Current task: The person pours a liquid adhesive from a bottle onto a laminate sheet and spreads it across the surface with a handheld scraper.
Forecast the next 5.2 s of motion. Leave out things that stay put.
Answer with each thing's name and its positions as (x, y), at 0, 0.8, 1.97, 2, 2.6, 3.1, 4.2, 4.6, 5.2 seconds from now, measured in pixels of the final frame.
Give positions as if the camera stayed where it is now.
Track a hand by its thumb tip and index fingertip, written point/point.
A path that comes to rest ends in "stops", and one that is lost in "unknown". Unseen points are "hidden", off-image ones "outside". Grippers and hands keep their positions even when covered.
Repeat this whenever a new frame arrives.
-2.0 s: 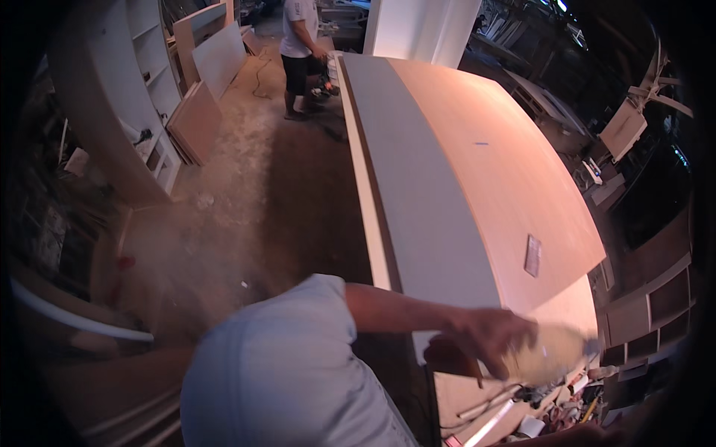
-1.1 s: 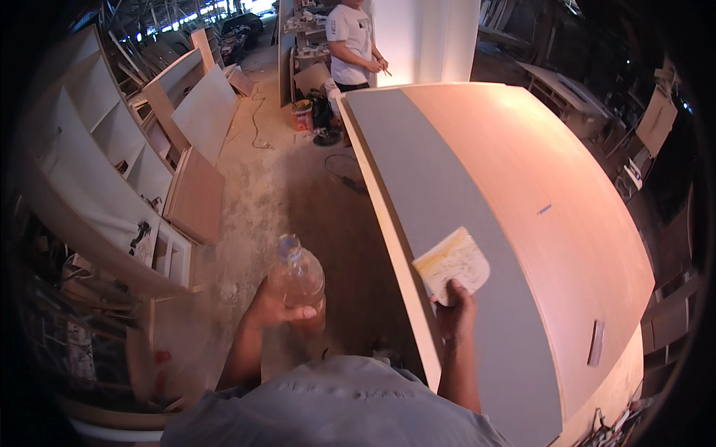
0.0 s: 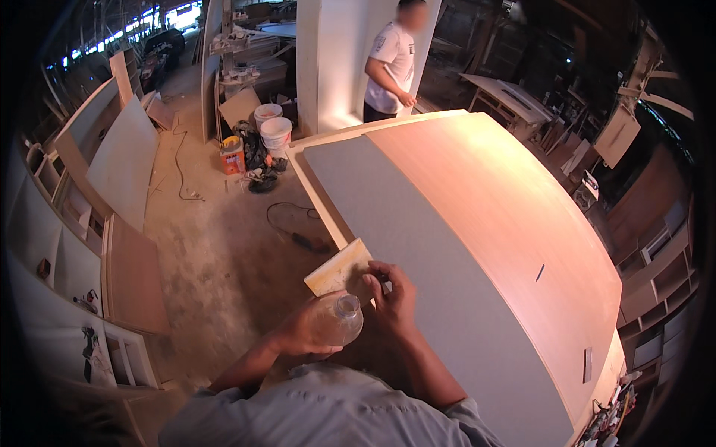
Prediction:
plastic bottle of amber adhesive: (333, 321) (317, 317) (198, 322) (199, 321) (358, 327) (544, 403) (606, 396) (575, 356) (384, 189)
flat white glue scraper: (340, 272) (312, 261) (184, 271) (188, 269) (468, 322) outside outside outside (553, 410)
left hand: (340, 351)/(340, 292) (328, 345)/(320, 286) (212, 334)/(198, 309) (211, 336)/(196, 309) (350, 356)/(375, 310) (529, 407)/(556, 387) (589, 417)/(587, 416) (565, 372)/(566, 369) (387, 200)/(403, 187)
right hand: (368, 278)/(373, 266) (319, 267)/(320, 257) (274, 311)/(276, 301) (272, 318)/(272, 304) (478, 335)/(468, 313) outside outside outside (548, 419)/(550, 410)

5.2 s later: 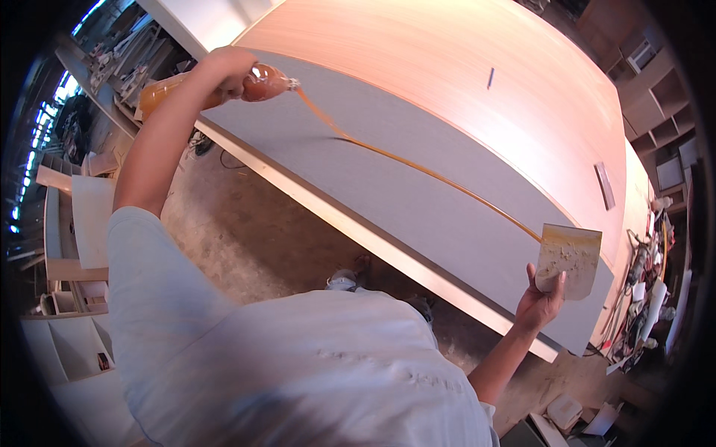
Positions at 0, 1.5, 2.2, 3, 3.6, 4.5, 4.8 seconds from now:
plastic bottle of amber adhesive: (218, 89) (533, 131) (641, 320) (628, 331) stops
flat white glue scraper: (568, 260) (555, 257) (567, 312) (604, 297) (580, 296) (601, 272) (602, 283)
left hand: (230, 95)/(246, 71) (537, 118)/(523, 74) (637, 325)/(649, 308) (584, 363)/(594, 360) (560, 339)/(568, 334) (556, 346)/(576, 333) (554, 345)/(575, 332)
right hand: (565, 276)/(566, 259) (547, 273)/(558, 255) (564, 321)/(571, 308) (601, 307)/(605, 295) (587, 312)/(582, 305) (602, 283)/(603, 270) (606, 292)/(603, 284)

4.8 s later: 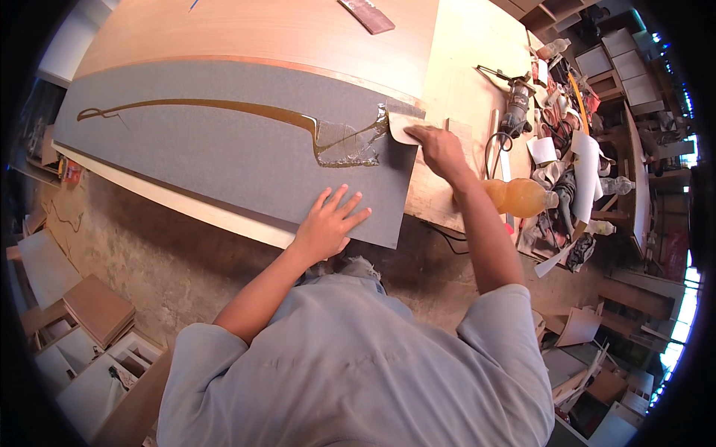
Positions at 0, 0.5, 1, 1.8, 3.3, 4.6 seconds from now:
flat white glue scraper: (406, 127) (383, 124) (391, 173) (391, 235) (387, 110) (342, 102)
left hand: (343, 236)/(369, 210) (346, 238)/(369, 212) (346, 235)/(361, 206) (299, 220)/(322, 188) (257, 210)/(288, 180) (223, 188)/(250, 163)
right hand: (423, 139)/(409, 129) (408, 130)/(388, 118) (419, 181)/(393, 166) (413, 245)/(393, 233) (393, 124)/(381, 112) (350, 113)/(340, 98)

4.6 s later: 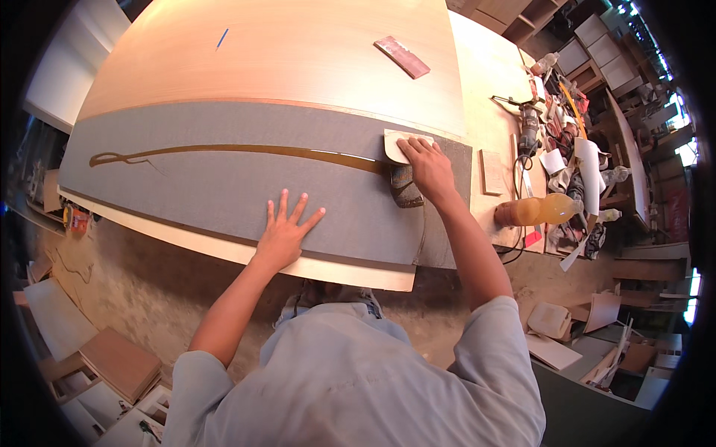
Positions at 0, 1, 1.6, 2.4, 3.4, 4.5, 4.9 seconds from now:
flat white glue scraper: (406, 146) (414, 216) (395, 189) (389, 135) (369, 200) (372, 139) (339, 243)
left hand: (292, 236)/(322, 208) (297, 246)/(324, 209) (293, 237)/(318, 209) (272, 244)/(299, 210) (269, 234)/(290, 205) (246, 238)/(270, 204) (253, 232)/(276, 200)
right hand: (415, 156)/(403, 142) (430, 230)/(413, 219) (416, 211)/(401, 186) (399, 148)/(386, 133) (387, 222)/(377, 198) (386, 151)/(372, 142) (353, 260)/(342, 244)

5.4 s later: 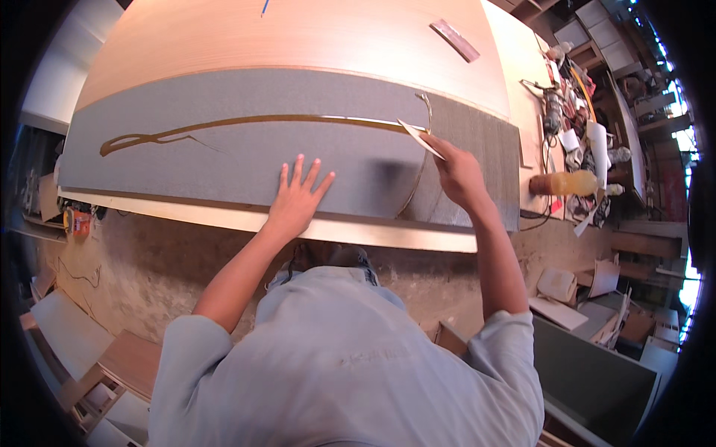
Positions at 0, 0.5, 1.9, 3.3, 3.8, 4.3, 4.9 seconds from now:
flat white glue scraper: (421, 140) (419, 101) (385, 100) (368, 160) (355, 95) (363, 94) (320, 217)
left hand: (305, 201)/(332, 173) (292, 200)/(323, 175) (282, 201)/(308, 173) (287, 199)/(306, 170) (263, 194)/(285, 171) (260, 195)/(284, 172) (274, 195)/(291, 168)
right hand: (438, 157)/(427, 137) (430, 114)/(416, 98) (397, 113)/(383, 94) (384, 182)/(371, 160) (370, 103)/(357, 90) (373, 105)/(362, 97) (342, 229)/(329, 209)

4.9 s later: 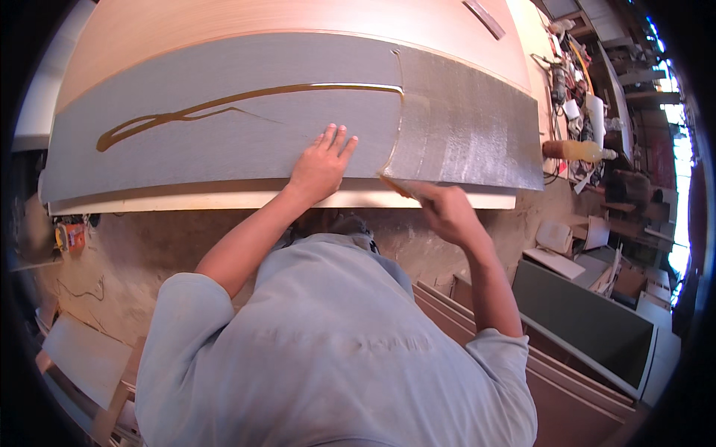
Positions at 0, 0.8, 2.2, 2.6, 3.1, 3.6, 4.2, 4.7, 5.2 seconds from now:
flat white glue scraper: (403, 188) (389, 55) (353, 64) (359, 52) (356, 83) (329, 185) (315, 54) (325, 49) (315, 159)
left hand: (332, 167)/(353, 139) (255, 185)/(264, 142) (226, 171)/(243, 141) (220, 174)/(242, 145) (219, 174)/(242, 143) (230, 166)/(246, 138) (201, 172)/(215, 142) (200, 178)/(214, 142) (209, 167)/(221, 136)
right hand: (427, 198)/(412, 179) (403, 64)/(389, 51) (369, 76)/(355, 59) (373, 60)/(358, 48) (370, 93)/(356, 89) (348, 202)/(332, 180) (328, 61)/(317, 50) (336, 58)/(325, 48) (330, 173)/(318, 162)

